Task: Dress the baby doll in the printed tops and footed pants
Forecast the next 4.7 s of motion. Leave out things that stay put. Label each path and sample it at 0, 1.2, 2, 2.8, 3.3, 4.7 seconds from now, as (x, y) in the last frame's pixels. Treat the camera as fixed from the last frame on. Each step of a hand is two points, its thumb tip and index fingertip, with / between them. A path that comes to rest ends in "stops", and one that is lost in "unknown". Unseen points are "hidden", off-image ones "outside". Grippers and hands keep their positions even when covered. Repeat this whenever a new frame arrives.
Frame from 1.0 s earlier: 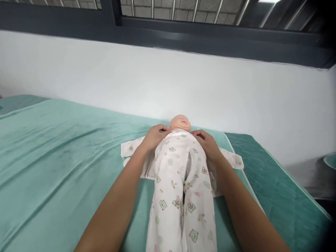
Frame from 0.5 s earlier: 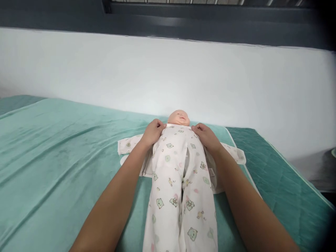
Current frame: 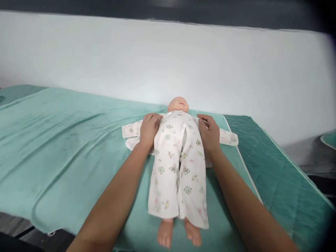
white printed baby top: (178, 119) (178, 119) (178, 119) (178, 119) (177, 123) (177, 126)
white printed baby pants: (178, 161) (182, 180) (181, 177) (179, 158) (182, 160) (180, 174)
baby doll: (178, 142) (178, 142) (178, 142) (178, 142) (180, 142) (178, 150)
left hand: (158, 121)/(164, 118) (162, 234)/(170, 229) (174, 244)/(179, 247) (164, 152)/(168, 152) (168, 152)/(172, 149) (148, 160)/(150, 161)
right hand: (201, 121)/(197, 117) (208, 230)/(206, 212) (209, 249)/(203, 247) (194, 162)/(189, 153) (191, 170)/(185, 164) (220, 159)/(222, 158)

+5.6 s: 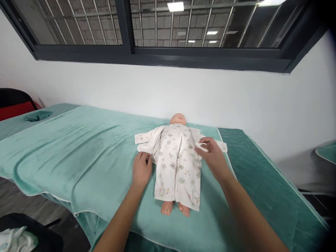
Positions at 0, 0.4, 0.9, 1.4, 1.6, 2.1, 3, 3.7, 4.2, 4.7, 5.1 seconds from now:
white printed baby top: (178, 137) (177, 138) (177, 138) (176, 138) (176, 139) (175, 139) (177, 139) (176, 139) (174, 140) (176, 141) (179, 146)
left hand: (149, 156)/(152, 158) (150, 156)/(152, 158) (150, 157)/(152, 158) (149, 157)/(152, 158) (149, 158)/(152, 158) (150, 157)/(153, 158) (150, 157)/(152, 158) (144, 145)/(143, 146) (179, 158)/(180, 155) (173, 156)/(179, 153) (177, 123)/(178, 127)
right hand: (197, 148)/(198, 144) (192, 158)/(184, 151) (183, 163)/(178, 158) (188, 138)/(188, 132) (182, 128)/(182, 129) (180, 125)/(178, 131) (185, 158)/(182, 155) (187, 157)/(185, 156) (174, 124)/(176, 126) (185, 122)/(184, 125) (180, 125)/(182, 128)

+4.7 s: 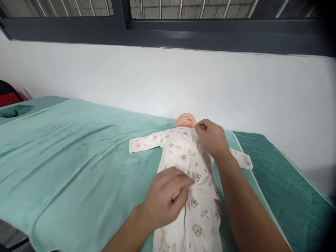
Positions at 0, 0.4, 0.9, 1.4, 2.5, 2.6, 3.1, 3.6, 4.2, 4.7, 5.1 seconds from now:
white printed baby top: (185, 153) (188, 156) (189, 156) (188, 157) stops
left hand: (185, 187)/(197, 186) (187, 128)/(188, 132) (189, 127)/(190, 128) (189, 127)/(188, 127) (190, 130)/(187, 127) (191, 131)/(187, 127) (188, 133)/(189, 129) (188, 133)/(190, 129) (190, 133)/(190, 126) (188, 132)/(189, 128) (185, 130)/(189, 129)
right hand: (199, 127)/(197, 130) (191, 131)/(193, 134) (196, 126)/(191, 128) (190, 129)/(189, 129) (188, 132)/(189, 130) (188, 132)/(189, 130) (191, 132)/(189, 130) (192, 131)/(190, 130) (191, 130)/(190, 130) (191, 129)/(190, 132) (194, 130)/(191, 130)

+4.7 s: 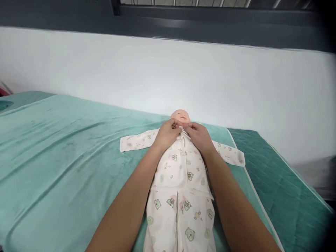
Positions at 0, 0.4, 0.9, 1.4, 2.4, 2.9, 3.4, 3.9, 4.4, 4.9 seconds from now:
left hand: (181, 130)/(183, 126) (178, 128)/(183, 126) (174, 128)/(183, 128) (176, 134)/(183, 133) (183, 137)/(182, 143) (184, 139)/(183, 144) (181, 138)/(181, 144) (179, 141)/(179, 144) (180, 156)/(182, 157) (188, 154)/(186, 156)
right hand: (185, 126)/(183, 130) (188, 127)/(184, 128) (188, 128)/(186, 136) (193, 140)/(191, 136) (185, 142)/(186, 139) (180, 146)/(185, 140) (181, 146)/(186, 139) (184, 158)/(191, 156) (190, 160)/(194, 167) (195, 155)/(194, 159)

